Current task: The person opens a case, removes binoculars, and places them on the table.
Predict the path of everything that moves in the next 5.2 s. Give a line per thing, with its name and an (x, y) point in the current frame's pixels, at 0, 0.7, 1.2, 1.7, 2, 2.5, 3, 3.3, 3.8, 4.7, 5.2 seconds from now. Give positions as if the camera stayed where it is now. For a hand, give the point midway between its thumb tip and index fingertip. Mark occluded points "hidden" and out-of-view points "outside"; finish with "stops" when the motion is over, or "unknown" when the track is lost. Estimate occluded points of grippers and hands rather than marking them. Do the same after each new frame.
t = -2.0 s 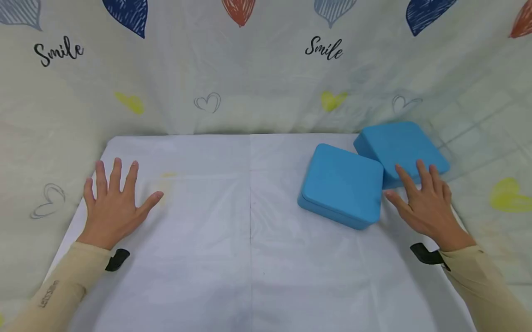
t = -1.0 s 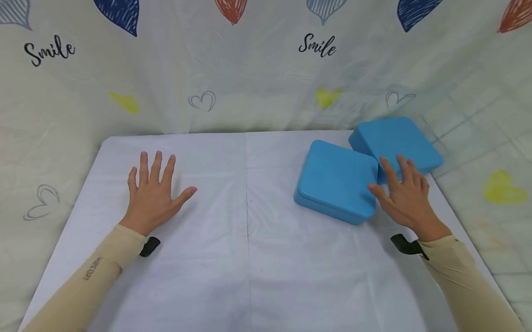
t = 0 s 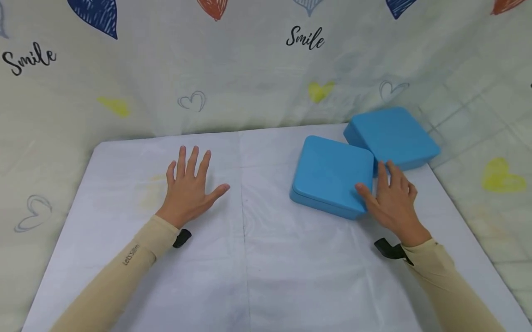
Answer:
blue square case lid: (333, 173) (333, 173) (333, 173) (333, 173) (334, 173) (331, 172) (321, 173) (314, 174) (301, 177) (277, 180) (267, 184)
blue square case base: (332, 182) (332, 182) (332, 182) (332, 181) (333, 181) (330, 180) (320, 181) (313, 183) (300, 186) (278, 188) (268, 192)
left hand: (224, 169) (261, 166) (287, 170) (302, 185) (310, 190) (310, 191) (300, 194) (293, 198) (281, 204) (258, 210) (248, 216)
right hand: (379, 173) (371, 182) (367, 191) (367, 198) (367, 198) (364, 194) (354, 198) (347, 199) (334, 200) (312, 201) (302, 203)

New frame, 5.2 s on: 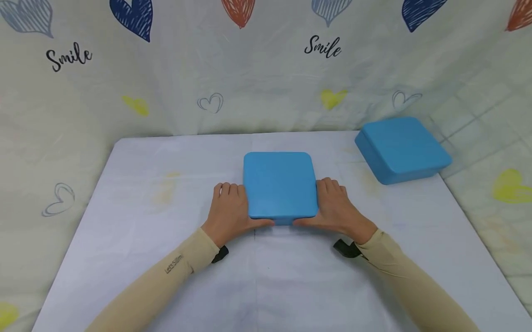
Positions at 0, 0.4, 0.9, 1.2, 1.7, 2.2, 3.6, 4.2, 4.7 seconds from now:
blue square case lid: (280, 184) (269, 188) (253, 192) (246, 192) (234, 198) (227, 206) (225, 215) stops
blue square case base: (280, 193) (269, 196) (253, 200) (246, 201) (234, 206) (227, 213) hidden hidden hidden
left hand: (261, 214) (251, 218) (233, 223) (224, 224) (211, 231) (203, 240) (191, 194) (195, 193) (195, 198)
right hand: (314, 205) (304, 209) (288, 214) (279, 215) (269, 219) (264, 229) (269, 197) stops

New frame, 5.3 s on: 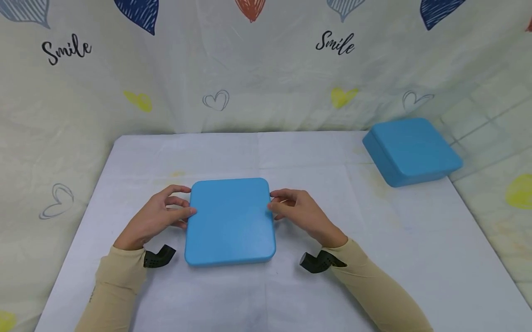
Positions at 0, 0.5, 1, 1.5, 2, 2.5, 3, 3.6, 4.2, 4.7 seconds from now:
blue square case lid: (230, 219) (228, 218) (226, 219) (227, 220) (227, 222) (228, 223) (228, 225) (227, 228) stops
left hand: (199, 201) (198, 198) (198, 199) (198, 200) (198, 202) (197, 204) (196, 206) (194, 209) stops
right hand: (275, 201) (277, 201) (278, 203) (275, 207) (274, 209) (273, 210) (272, 214) (273, 219) (275, 225) (276, 224)

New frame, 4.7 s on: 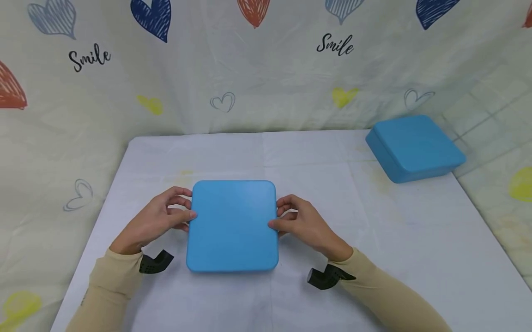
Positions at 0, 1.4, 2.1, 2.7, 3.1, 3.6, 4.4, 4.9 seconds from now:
blue square case lid: (233, 224) (229, 176) (229, 154) (230, 151) (232, 157) (233, 162) stops
left hand: (201, 205) (196, 161) (199, 141) (205, 142) (208, 150) (210, 156) (206, 159) (198, 173)
right hand: (279, 217) (274, 166) (271, 146) (268, 145) (267, 151) (267, 156) (268, 157) (261, 167)

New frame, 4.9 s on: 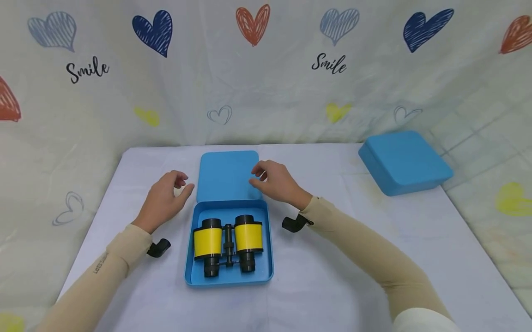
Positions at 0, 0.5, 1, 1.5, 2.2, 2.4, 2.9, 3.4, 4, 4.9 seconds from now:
yellow and black binoculars: (229, 243) (229, 243) (229, 243) (229, 243) (228, 244) (229, 245) (230, 246) (229, 247) (234, 245) (241, 232)
left hand: (195, 184) (199, 201) (198, 213) (198, 215) stops
right hand: (258, 178) (251, 197) (237, 225) (229, 247) (231, 250) (231, 250) (231, 252) (231, 255) (238, 254) (246, 239)

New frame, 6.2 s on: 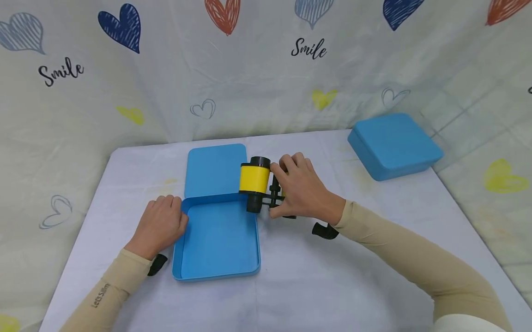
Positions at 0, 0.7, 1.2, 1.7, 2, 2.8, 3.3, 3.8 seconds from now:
yellow and black binoculars: (274, 187) (284, 182) (284, 185) (282, 186) (279, 183) stops

